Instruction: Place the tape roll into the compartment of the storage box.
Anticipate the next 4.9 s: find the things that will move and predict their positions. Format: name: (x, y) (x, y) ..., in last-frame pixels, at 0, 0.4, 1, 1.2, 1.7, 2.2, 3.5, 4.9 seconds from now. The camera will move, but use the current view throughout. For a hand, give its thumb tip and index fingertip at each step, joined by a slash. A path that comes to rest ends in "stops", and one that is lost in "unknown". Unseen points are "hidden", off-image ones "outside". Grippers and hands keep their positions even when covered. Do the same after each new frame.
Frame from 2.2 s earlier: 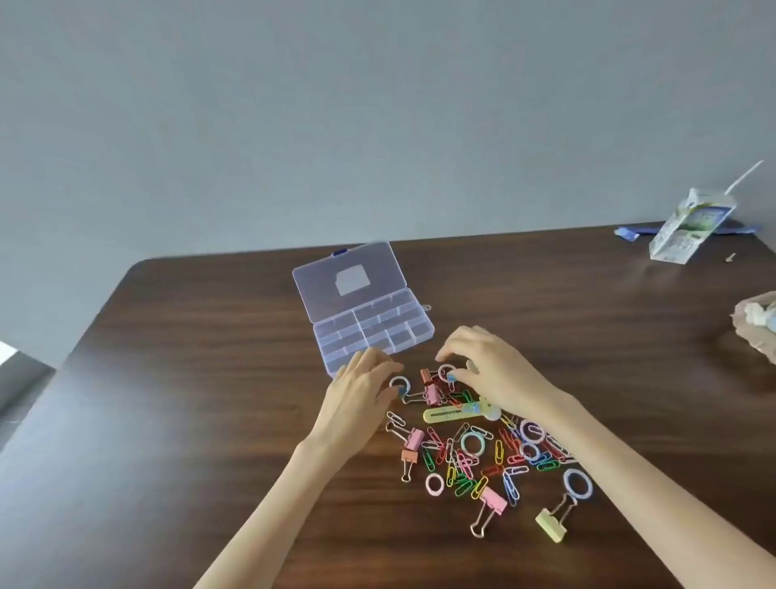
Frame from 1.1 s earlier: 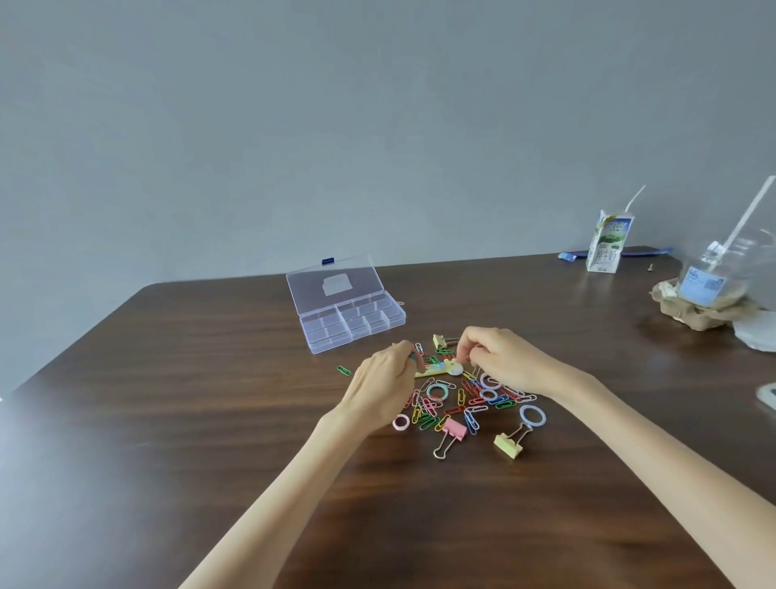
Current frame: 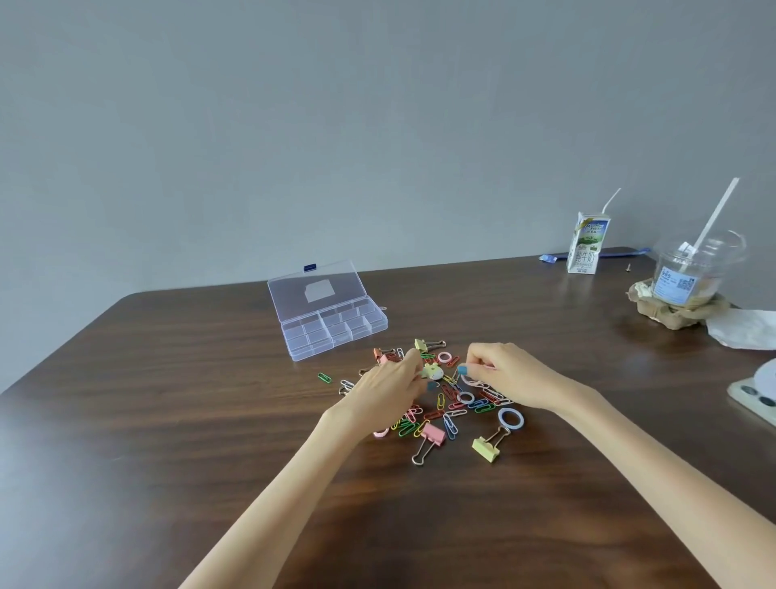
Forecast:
pink tape roll: hidden (473, 378) (489, 388) hidden hidden hidden hidden hidden
mint green tape roll: (394, 391) (384, 389) (370, 404) (352, 412) (348, 411) hidden (384, 363) hidden
lavender tape roll: (470, 378) (485, 384) (503, 395) hidden hidden hidden hidden hidden
large blue tape roll: (510, 419) (510, 419) (510, 419) (510, 419) (508, 419) (483, 405) (466, 363) (507, 351)
small pink tape roll: (381, 431) (381, 431) (381, 431) (381, 431) (381, 431) (381, 431) (404, 361) hidden
left hand: (426, 373)/(413, 375) (398, 373)/(385, 379) (380, 383)/(376, 398) (376, 376)/(362, 400) (366, 386)/(373, 408) (365, 388)/(366, 413) (407, 358)/(407, 366) (461, 392)/(465, 383)
right hand: (463, 366)/(477, 381) (465, 368)/(467, 380) (472, 377)/(462, 393) (509, 391)/(483, 400) (505, 415)/(520, 410) (484, 406)/(497, 409) (451, 346)/(439, 351) (486, 355)/(492, 360)

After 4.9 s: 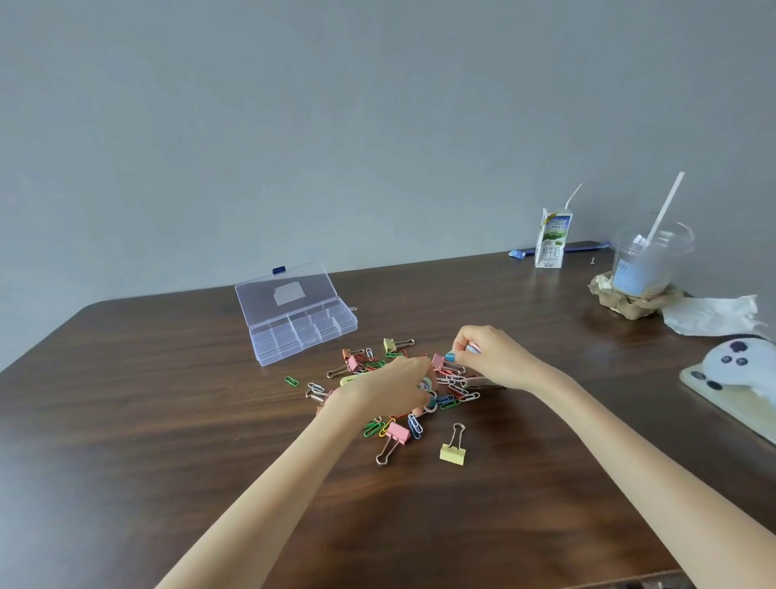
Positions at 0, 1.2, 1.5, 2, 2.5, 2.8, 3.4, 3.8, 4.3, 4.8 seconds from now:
clear plastic storage box: (296, 313) (296, 313) (296, 313) (295, 311) (300, 312) (311, 314) stops
large blue tape roll: (472, 347) (393, 349) hidden hidden hidden hidden hidden (362, 323) stops
small pink tape roll: hidden hidden (352, 337) (345, 319) (348, 327) (350, 330) (340, 345) stops
small blue tape roll: (428, 386) (341, 357) (321, 350) (319, 363) (321, 370) (319, 374) (315, 374) (319, 375) hidden hidden
left hand: (427, 391)/(431, 381) (337, 355)/(346, 352) (310, 345)/(320, 345) (307, 349)/(317, 350) (319, 363)/(313, 365) (315, 365)/(313, 371) (309, 367)/(308, 369) (316, 364)/(316, 373) (324, 327)/(322, 336) (339, 332)/(331, 337)
right hand: (451, 352)/(457, 357) (372, 352)/(373, 358) (350, 327)/(352, 336) (348, 310)/(348, 315) (350, 318)/(350, 321) (353, 321)/(351, 322) (341, 323)/(340, 330) (350, 323)/(350, 325) (353, 333)/(351, 327) (361, 333)/(353, 322)

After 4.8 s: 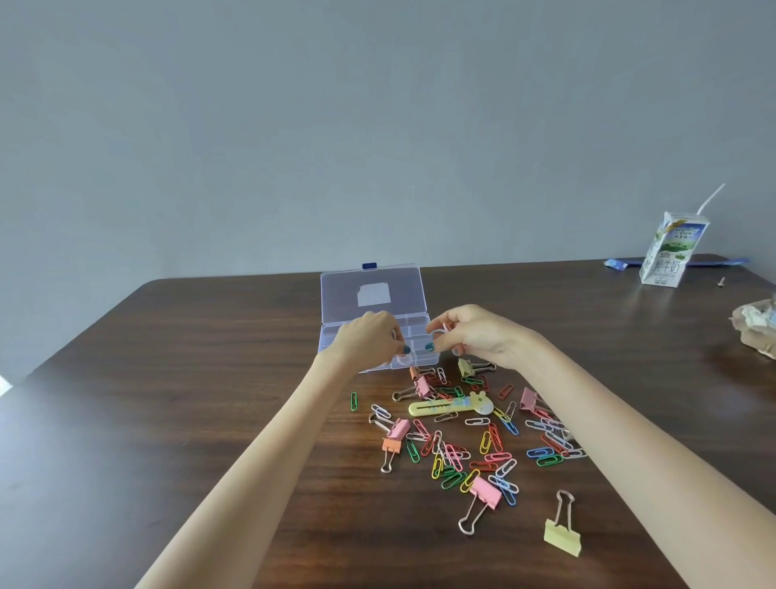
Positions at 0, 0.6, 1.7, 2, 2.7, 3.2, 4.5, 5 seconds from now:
lavender tape roll: hidden hidden (442, 328) (433, 327) (429, 346) (429, 346) hidden hidden
large blue tape roll: (438, 334) (424, 343) (425, 345) (425, 345) hidden hidden hidden hidden
left hand: (408, 345)/(397, 348) (398, 309)/(388, 340) (403, 328)/(400, 330) (402, 327)/(404, 325) (401, 323)/(400, 319) (395, 322)/(396, 318) (429, 326)/(425, 326) (431, 325)/(430, 326)
right hand: (434, 350)/(424, 335) (421, 338)/(415, 335) (437, 329)/(425, 320) (427, 326)/(424, 319) (429, 332)/(426, 330) (422, 330)/(417, 328) (453, 333)/(438, 332) (461, 335)/(446, 335)

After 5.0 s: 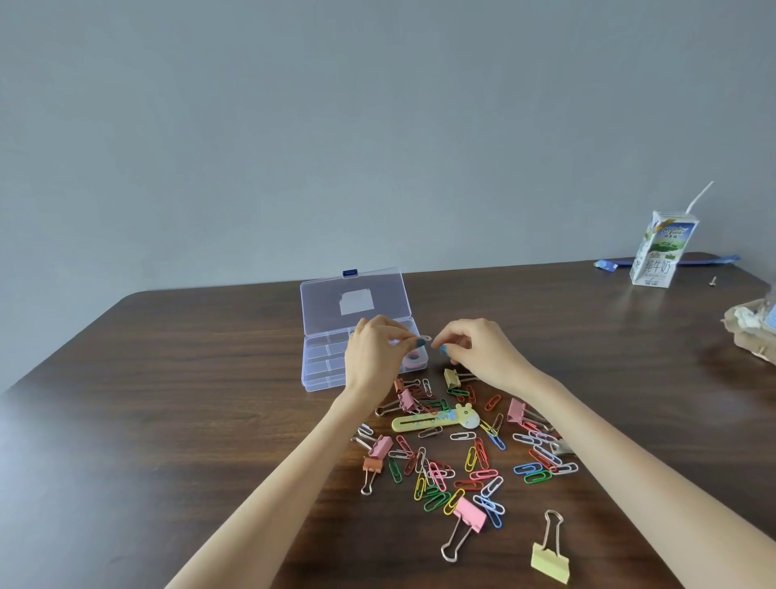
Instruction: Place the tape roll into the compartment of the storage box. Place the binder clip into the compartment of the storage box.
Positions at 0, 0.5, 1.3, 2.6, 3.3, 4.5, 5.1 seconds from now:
large pink binder clip: (470, 514) (470, 514) (470, 514) (470, 514) (470, 514) hidden (572, 468)
small pink binder clip: (381, 447) (381, 447) (381, 447) hidden (378, 448) (382, 477) hidden
left hand: (415, 334)/(415, 335) (411, 341)/(417, 349) (419, 394)/(415, 378) (394, 430)/(388, 424) (386, 446)/(378, 438) (407, 464)/(432, 460) outside/(521, 551)
right hand: (447, 345)/(431, 345) (455, 349)/(440, 354) (443, 375)/(441, 367) (490, 408)/(508, 402) (471, 453)/(470, 475) (494, 473)/(515, 455) (555, 483)/(576, 467)

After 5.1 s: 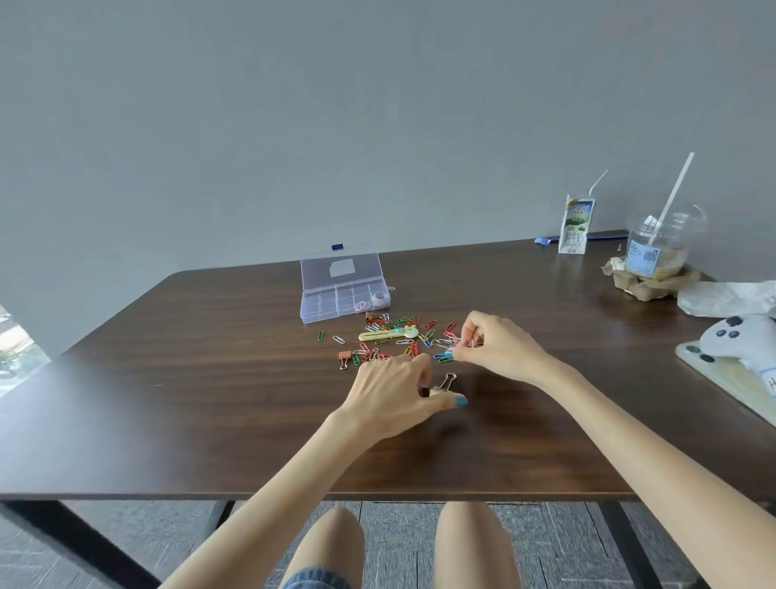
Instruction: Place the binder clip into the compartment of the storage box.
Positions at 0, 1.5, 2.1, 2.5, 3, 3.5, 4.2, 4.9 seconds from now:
large yellow binder clip: (439, 392) (326, 306) (310, 315) (308, 318) hidden hidden (309, 316) (309, 316)
large pink binder clip: (463, 346) (357, 299) (337, 300) (330, 306) hidden hidden (332, 310) (332, 310)
small pink binder clip: hidden hidden hidden hidden hidden (330, 291) (329, 301) (325, 308)
small pink binder clip: hidden (308, 303) (285, 307) (281, 311) hidden hidden hidden hidden
left hand: (461, 394)/(421, 383) (325, 303)/(323, 298) (305, 310)/(306, 300) (294, 314)/(304, 310) (297, 302)/(305, 284) (301, 286)/(299, 288) (285, 282)/(283, 291) (287, 282)/(288, 281)
right hand: (449, 350)/(465, 344) (348, 295)/(358, 292) (329, 299)/(333, 293) (321, 302)/(326, 293) (314, 294)/(316, 297) (308, 305)/(301, 289) (324, 300)/(324, 290) (327, 295)/(326, 289)

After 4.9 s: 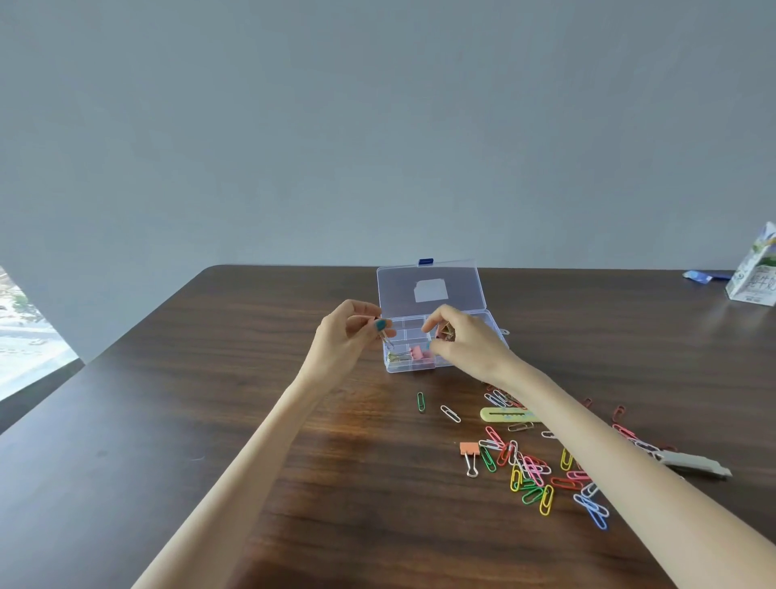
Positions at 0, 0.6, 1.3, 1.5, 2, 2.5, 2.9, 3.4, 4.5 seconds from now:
small yellow binder clip: (446, 332) hidden hidden hidden hidden hidden hidden (439, 312) (398, 341)
small pink binder clip: (388, 329) hidden hidden hidden hidden hidden hidden (421, 335) hidden
left hand: (378, 320)/(377, 317) (391, 314)/(388, 326) (390, 336)/(381, 327) (386, 337)/(382, 329) (381, 328)/(385, 324) (389, 330)/(423, 330) (395, 327)/(393, 331) (390, 326)/(389, 331) (370, 328)/(367, 323)
right hand: (430, 341)/(425, 330) (437, 310)/(447, 314) (435, 307)/(440, 310) (417, 311)/(425, 314) (418, 327)/(423, 319) (447, 325)/(436, 325) (426, 331)/(424, 330) (422, 319)/(419, 321) (407, 337)/(387, 311)

